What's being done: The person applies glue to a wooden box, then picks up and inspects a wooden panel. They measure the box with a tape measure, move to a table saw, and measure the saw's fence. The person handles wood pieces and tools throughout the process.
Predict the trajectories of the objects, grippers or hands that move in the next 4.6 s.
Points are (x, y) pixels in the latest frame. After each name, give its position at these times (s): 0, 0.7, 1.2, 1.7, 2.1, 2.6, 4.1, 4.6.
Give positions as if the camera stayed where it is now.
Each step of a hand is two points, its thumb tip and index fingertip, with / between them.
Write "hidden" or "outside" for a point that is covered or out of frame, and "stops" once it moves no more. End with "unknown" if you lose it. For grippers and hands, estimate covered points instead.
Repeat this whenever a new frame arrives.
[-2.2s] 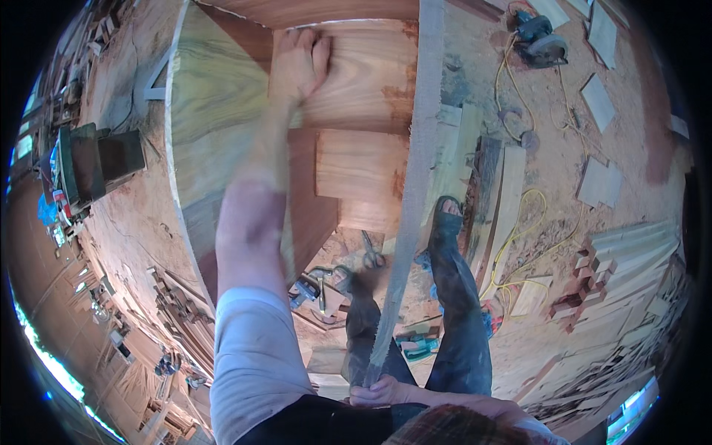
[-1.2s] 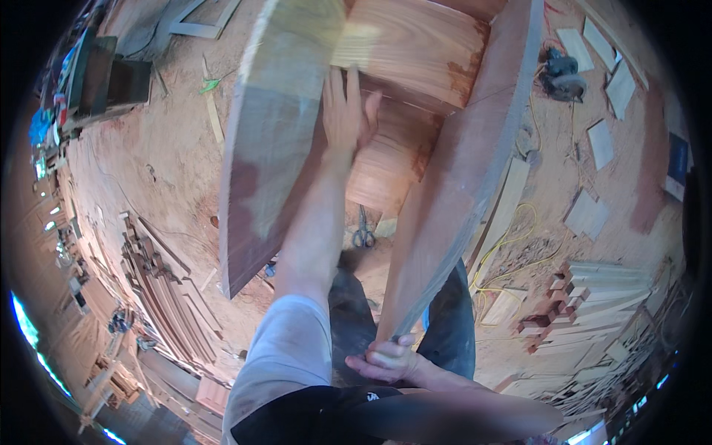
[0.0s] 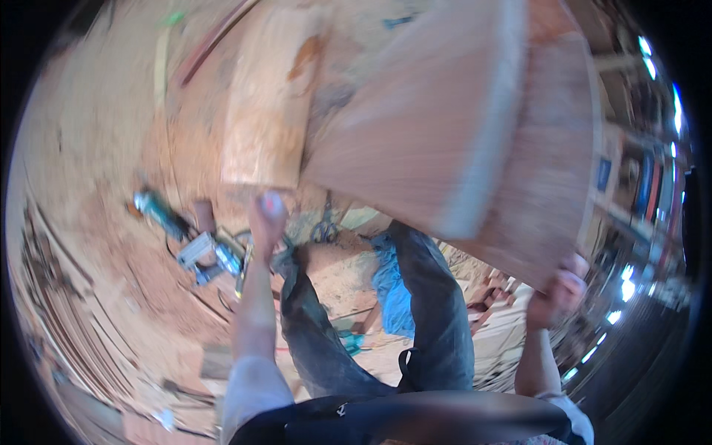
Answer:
stepped wooden box: (478, 133) (464, 84) (453, 63) (452, 59) (449, 66) (455, 73) (454, 86) (454, 89)
white glue bottle with red nozzle: (273, 205) (495, 65) (460, 5) (460, 5) (456, 11) (459, 25) (457, 44) (451, 59)
left hand: (283, 206)/(266, 194) (496, 60)/(469, 46) outside outside (461, 3)/(445, 1) (461, 14)/(445, 13) (452, 29)/(441, 27) (445, 44)/(432, 42)
right hand: (554, 285)/(555, 278) (456, 354)/(460, 357) (465, 363)/(467, 361) (462, 360)/(468, 358) (459, 363)/(464, 362) stops

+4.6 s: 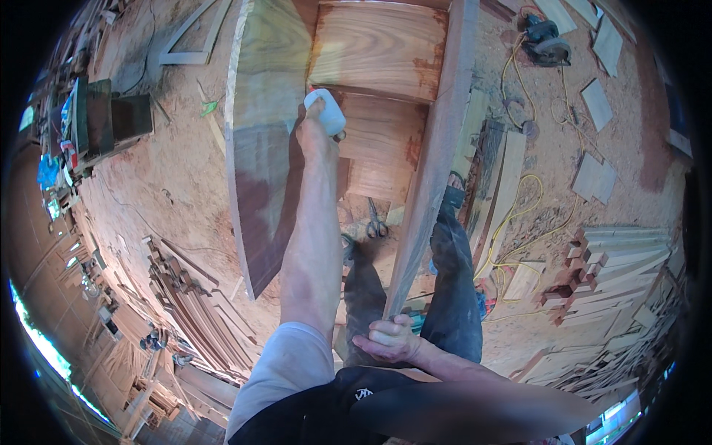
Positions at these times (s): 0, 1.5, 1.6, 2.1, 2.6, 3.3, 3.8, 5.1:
stepped wooden box: (356, 122) (353, 114) (356, 113) (391, 111) (423, 93) (422, 98) (411, 98) (416, 109)
white glue bottle with red nozzle: (325, 112) (337, 35) (339, 45) (344, 234) (279, 306) (297, 318) (261, 313) (99, 257)
left hand: (319, 100)/(321, 97) (334, 18)/(334, 20) (339, 27)/(340, 29) (358, 254)/(322, 221) (289, 304)/(273, 298) (306, 313)/(284, 305) (277, 312)/(253, 306) (99, 253)/(100, 255)
right hand: (370, 345)/(358, 342) (367, 347)/(357, 343) (368, 345)/(358, 342) (387, 312)/(379, 311) (459, 195)/(448, 181) (520, 82)/(510, 72) (511, 122)/(532, 103) (144, 148)/(153, 137)

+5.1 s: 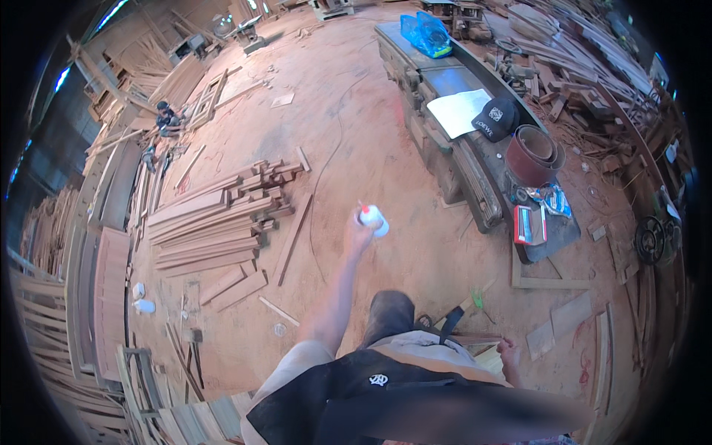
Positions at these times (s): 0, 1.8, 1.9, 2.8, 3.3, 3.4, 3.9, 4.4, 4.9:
stepped wooden box: (481, 354) (481, 354) (481, 354) (481, 354) (481, 354) (481, 354) (481, 354) (492, 429) (492, 424)
white glue bottle with red nozzle: (374, 220) (458, 83) (458, 83) hidden hidden hidden hidden hidden hidden
left hand: (380, 222)/(368, 209) (394, 191)/(393, 192) (397, 193)/(395, 194) (485, 316)/(484, 314) (531, 345)/(530, 339) (542, 350)/(540, 344) (557, 428)/(554, 421) outside/(534, 444) outside
right hand: (501, 340)/(503, 337) (380, 305)/(382, 311) (373, 312)/(374, 318) (370, 339)/(367, 340) (419, 398)/(414, 395) (435, 423)/(430, 421) outside outside/(521, 438) (510, 441)/(508, 435)

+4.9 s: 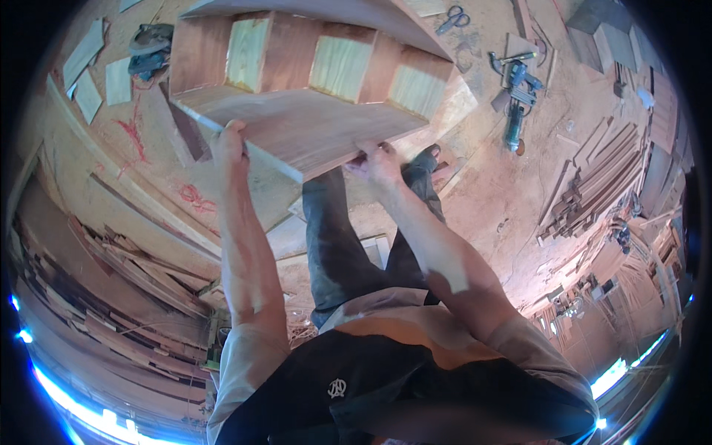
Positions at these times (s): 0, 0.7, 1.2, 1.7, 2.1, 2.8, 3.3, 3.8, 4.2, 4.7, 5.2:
stepped wooden box: (317, 78) (343, 88) (388, 75) (368, 85) (372, 122) (453, 163) (497, 151) (549, 160) (520, 197) (513, 216) (516, 195)
left hand: (243, 120)/(239, 123) (366, 166)/(343, 164) (477, 187)/(438, 176) (209, 64)/(187, 64) (262, 109)/(233, 130) (586, 224)/(579, 207) (592, 282)/(627, 253) (573, 308)/(590, 294) (565, 292)/(581, 269) (601, 270)/(622, 245) (621, 274)/(626, 247)
right hand: (361, 139)/(363, 139) (453, 165)/(445, 157) (493, 213)/(502, 196) (499, 211)/(509, 202) (516, 231)/(519, 214) (504, 258)/(510, 245) (518, 265)/(523, 251) (617, 271)/(629, 244) (585, 294)/(601, 270) (570, 308)/(578, 289) (562, 303)/(571, 287)

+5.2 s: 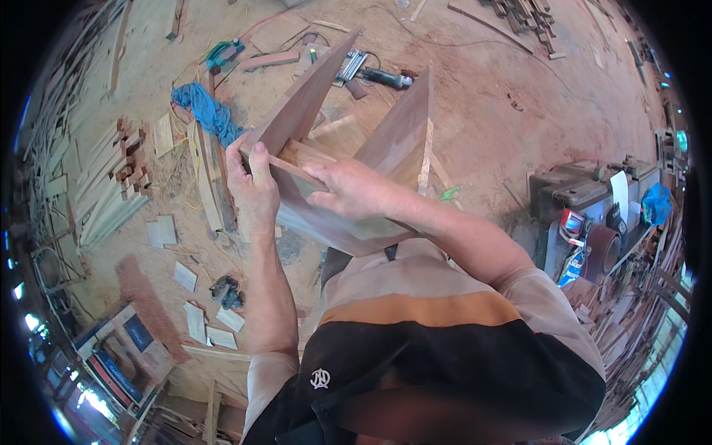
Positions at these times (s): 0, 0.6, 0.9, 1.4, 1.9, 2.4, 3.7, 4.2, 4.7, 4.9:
stepped wooden box: (339, 161) (359, 169) (372, 166) (371, 148) (390, 136) (322, 151) (380, 138) (355, 145) (403, 146) (422, 132)
left hand: (260, 143)/(251, 135) (332, 87)/(329, 89) (333, 106)/(325, 105) (329, 205)/(335, 206) (313, 171)/(330, 159) (256, 189)/(267, 178) (369, 205)/(397, 207) (359, 183)/(374, 174) (395, 208)/(400, 206) (415, 186)/(423, 188)
right hand: (316, 200)/(315, 181) (383, 227)/(379, 204) (415, 223)/(411, 200) (420, 142)/(426, 126) (378, 134)/(393, 121) (277, 161)/(292, 144) (402, 98)/(399, 91) (375, 109)/(373, 95) (424, 138)/(417, 131) (450, 124)/(443, 119)

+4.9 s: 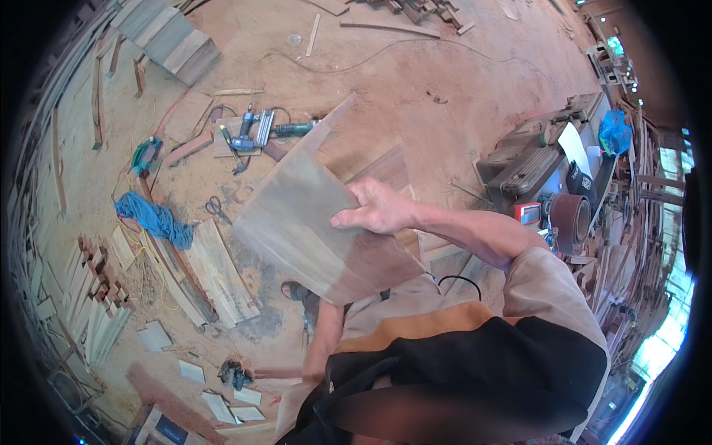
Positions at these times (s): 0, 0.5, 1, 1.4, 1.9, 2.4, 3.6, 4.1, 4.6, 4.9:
stepped wooden box: (328, 211) (375, 174) (400, 68) (399, 15) outside outside outside outside outside outside
left hand: (347, 254)/(358, 250) (386, 199)/(399, 198) (394, 102)/(410, 107) (383, 39)/(398, 46) (349, 5)/(364, 12) outside outside outside (283, 6)/(274, 18) (362, 35)/(362, 47)
right hand: (337, 222)/(333, 209) (409, 137)/(404, 136) (443, 10)/(434, 15) outside outside outside outside (353, 12)/(352, 19) outside unknown

